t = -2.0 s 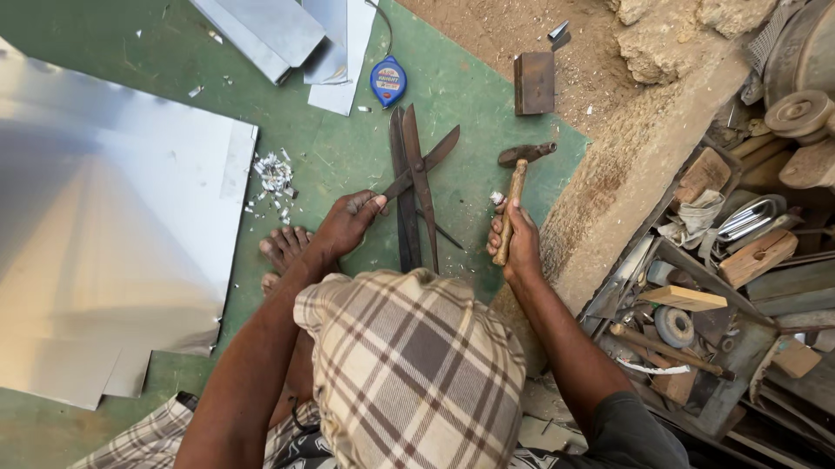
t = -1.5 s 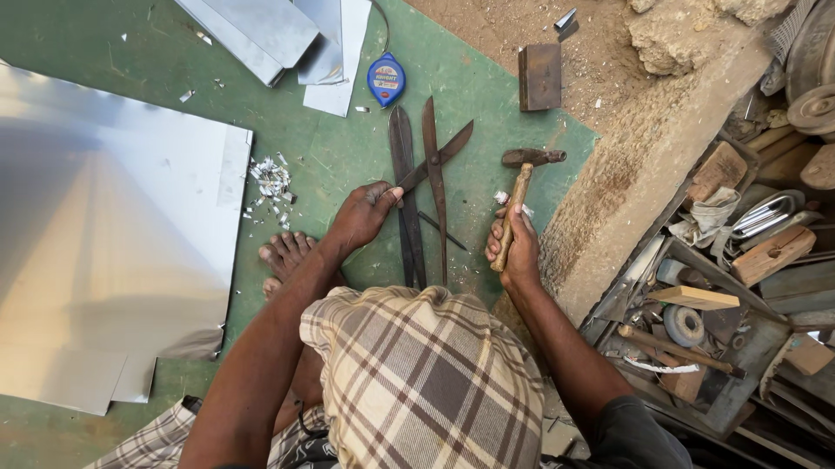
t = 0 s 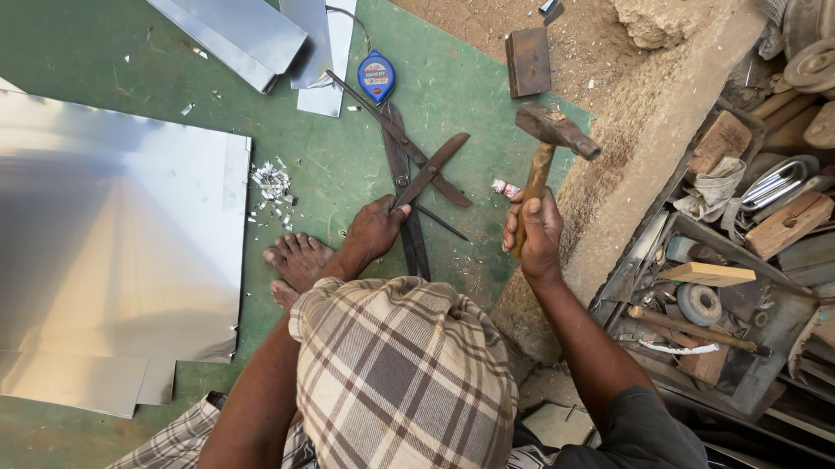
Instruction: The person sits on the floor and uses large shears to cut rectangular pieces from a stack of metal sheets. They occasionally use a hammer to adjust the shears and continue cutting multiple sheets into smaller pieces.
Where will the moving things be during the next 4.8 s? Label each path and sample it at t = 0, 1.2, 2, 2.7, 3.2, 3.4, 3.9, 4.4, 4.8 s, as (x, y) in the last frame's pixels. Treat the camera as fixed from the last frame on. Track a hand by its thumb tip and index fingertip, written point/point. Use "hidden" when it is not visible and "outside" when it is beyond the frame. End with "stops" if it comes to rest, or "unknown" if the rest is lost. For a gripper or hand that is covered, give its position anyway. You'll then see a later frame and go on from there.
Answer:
rusty brown long-handled shears: (428, 169) (429, 169) (424, 172) (423, 174) (414, 98) (430, 119) (421, 159) stops
wooden-handled hammer: (541, 167) (502, 160) (491, 162) (517, 148) (509, 153) (509, 153) (509, 153) (512, 158) (533, 143)
left hand: (405, 208)/(397, 210) (411, 209)/(402, 225) (406, 209)/(399, 224) (401, 212)/(391, 223) (348, 134)/(341, 121) (369, 132)/(363, 112) (397, 235)/(395, 239) (381, 233)/(384, 248) (380, 229)/(380, 245)
right hand: (535, 202)/(517, 203) (500, 186)/(494, 201) (493, 184)/(490, 205) (510, 183)/(532, 167) (486, 160)/(430, 175) (435, 189)/(421, 190) (400, 221)/(386, 228) (508, 203)/(532, 180) (535, 168)/(541, 174)

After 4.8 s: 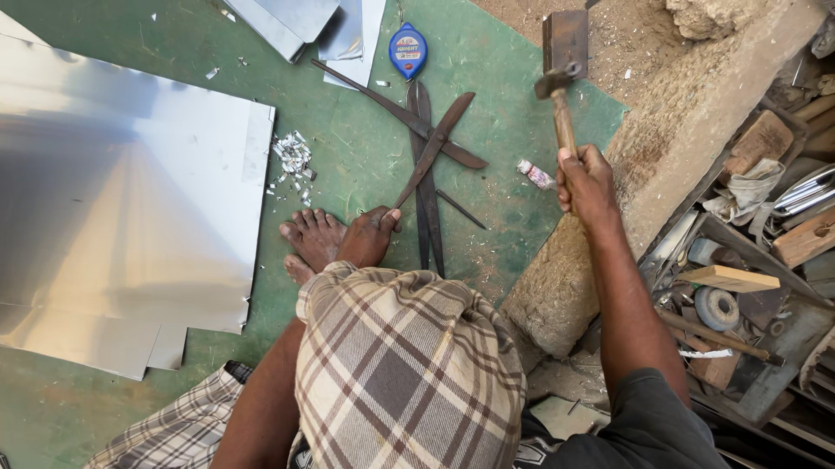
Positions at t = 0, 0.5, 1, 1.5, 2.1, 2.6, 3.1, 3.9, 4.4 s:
rusty brown long-handled shears: (436, 138) (428, 136) (430, 133) (419, 124) (202, 8) (251, 105) (345, 156) (323, 181) (322, 172)
wooden-handled hammer: (564, 124) (518, 113) (531, 118) (526, 136) (517, 139) stops
large shiny metal sheet: (128, 206) (128, 206) (128, 206) (128, 206) (128, 206) (128, 206) (128, 206) (128, 206) (154, 231)
left hand: (393, 211)/(393, 227) (390, 211)/(388, 230) (391, 209)/(389, 226) (375, 196)/(357, 203) (181, 191)/(231, 210) (329, 228)/(318, 215) (225, 338)/(217, 334) (184, 342)/(196, 331) (173, 350)/(186, 347)
right hand: (558, 152)/(564, 158) (524, 145)/(515, 166) (533, 145)/(542, 156) (514, 179)/(533, 148) (293, 166)/(264, 158) (325, 190)/(313, 165) (292, 263)/(275, 228) (293, 267)/(268, 235) (294, 263)/(276, 225)

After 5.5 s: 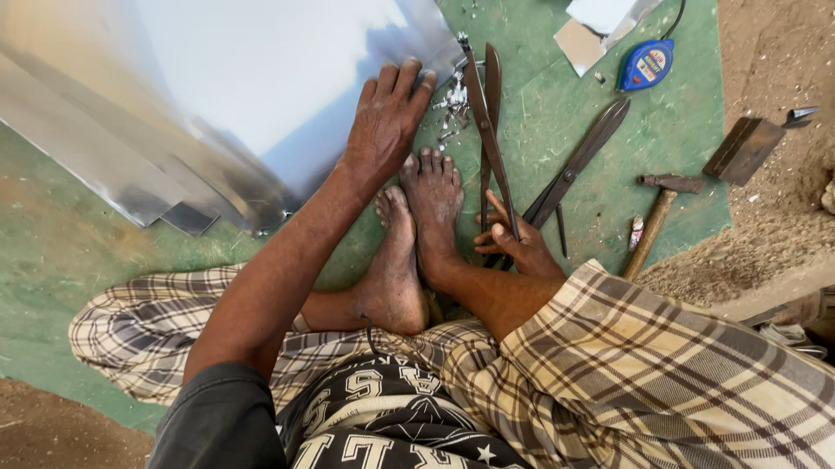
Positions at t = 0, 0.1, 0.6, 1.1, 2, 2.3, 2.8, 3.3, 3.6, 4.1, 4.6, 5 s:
rusty brown long-handled shears: (487, 126) (487, 128) (479, 147) (479, 85) (487, 77) (485, 76) (482, 75) (479, 73) (486, 117) (442, 125) (439, 121) (437, 117)
large shiny metal sheet: (267, 78) (274, 83) (264, 87) (263, 81) (265, 68) (265, 66) (271, 56) (270, 72) (254, 81) (243, 103) (238, 107) (233, 101)
small rectangular metal strip: (441, 63) (442, 65) (444, 62) (459, 29) (460, 17) (460, 15) (454, 17) (447, 34) (448, 36) (431, 57) (422, 56) (418, 55)
left hand: (406, 107)/(426, 70) (405, 107)/(425, 72) (416, 110)/(421, 86) (440, 54)/(441, 41) (442, 52)/(444, 43) (442, 52)/(447, 43) (427, 64)/(439, 31) (418, 84)/(419, 61) (403, 99)/(410, 70) (382, 117)/(391, 93) stops
right hand: (496, 222)/(490, 193) (495, 223)/(490, 194) (489, 241)/(483, 213) (487, 177)/(482, 146) (485, 153)/(485, 165) (480, 153)/(479, 169) (473, 162)/(479, 167) (473, 164)/(477, 164) (505, 203)/(497, 175) (478, 197)/(473, 169) (478, 193)/(477, 177) (472, 201)/(474, 188)

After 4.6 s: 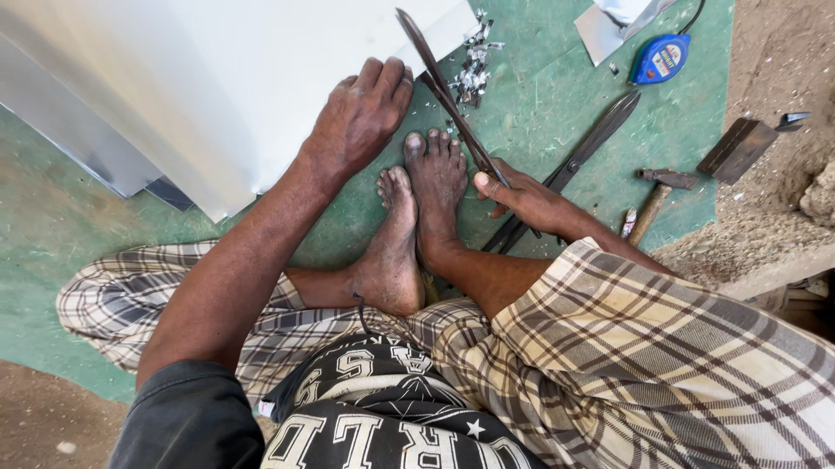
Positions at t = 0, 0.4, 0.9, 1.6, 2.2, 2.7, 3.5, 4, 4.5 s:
rusty brown long-handled shears: (447, 102) (445, 97) (448, 102) (448, 102) (447, 100) (448, 98) (437, 149) (397, 142) (394, 138)
large shiny metal sheet: (241, 76) (236, 68) (248, 76) (248, 76) (248, 76) (241, 58) outside (149, 60) (148, 69)
small rectangular metal strip: (444, 35) (441, 33) (410, 30) (364, 25) (356, 149) (316, 196) stops
left hand: (391, 96)/(399, 74) (391, 92)/(400, 70) (408, 101)/(384, 49) (367, 52)/(343, 7) (342, 175)/(334, 154) (376, 94)/(403, 80) (326, 113)/(346, 112) (307, 132)/(332, 128) (312, 133)/(338, 139)
right hand: (484, 180)/(480, 162) (475, 186)/(477, 172) (485, 183)/(477, 151) (484, 181)/(477, 149) (483, 180)/(478, 151) (478, 203)/(484, 180) (421, 207)/(420, 167) (470, 204)/(461, 157) (463, 189)/(475, 165)

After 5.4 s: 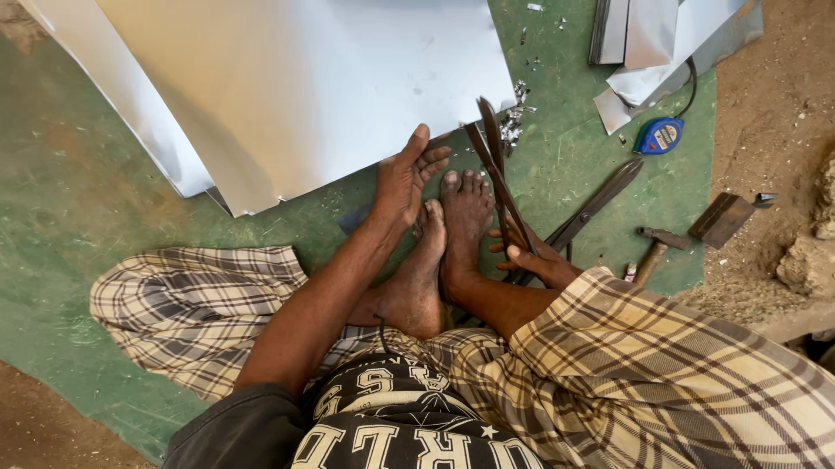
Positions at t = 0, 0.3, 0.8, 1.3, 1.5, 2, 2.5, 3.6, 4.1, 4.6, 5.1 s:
rusty brown long-handled shears: (497, 176) (528, 121) (535, 102) (537, 97) (537, 95) (540, 96) (536, 101) (386, 196) (366, 199) stops
large shiny metal sheet: (320, 81) (341, 80) (354, 81) (355, 88) (356, 89) (355, 88) (354, 87) (264, 147) (267, 151) (272, 157) (276, 158)
left hand: (423, 130)/(436, 137) (484, 110)/(501, 118) (492, 108)/(505, 114) (501, 97)/(514, 119) (501, 96)/(518, 109) (498, 95)/(516, 101) (496, 104)/(512, 107) (294, 171)/(305, 187) (302, 171)/(315, 187) (300, 170)/(309, 188) (301, 171)/(317, 192)
right hand: (513, 248)/(503, 216) (507, 213)/(508, 185) (511, 207)/(520, 175) (503, 206)/(501, 176) (500, 203)/(501, 177) (514, 194)/(513, 163) (515, 210)/(513, 175) (491, 204)/(480, 185) (480, 206)/(475, 190) (471, 203)/(479, 181) (465, 206)/(478, 179)

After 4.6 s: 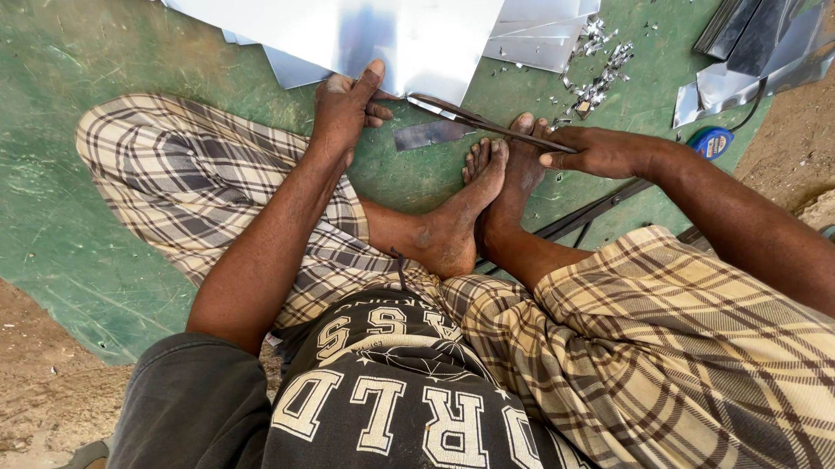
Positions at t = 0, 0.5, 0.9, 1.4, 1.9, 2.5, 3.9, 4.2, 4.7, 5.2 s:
rusty brown long-handled shears: (474, 121) (479, 122) (481, 124) (483, 125) (481, 125) (471, 123) (601, 149) stops
large shiny metal sheet: (365, 36) (377, 39) (379, 42) (382, 47) (382, 47) (379, 47) (481, 34) (473, 28) (474, 40) (478, 19)
left hand: (376, 65)/(372, 90) (379, 66)/(382, 98) (382, 65)/(387, 99) (382, 68)/(384, 97) (382, 69)/(386, 102) (380, 70)/(380, 103) (554, 107)/(565, 119) (544, 114)/(552, 132) (461, 129)/(467, 130) (463, 112)/(464, 108)
right hand: (543, 161)/(542, 141) (540, 163)/(542, 139) (543, 165)/(545, 139) (543, 163)/(547, 143) (536, 163)/(543, 143) (532, 158)/(530, 138) (593, 170)/(581, 171) (611, 108)/(595, 113) (566, 128)/(555, 131) (565, 142)/(555, 147)

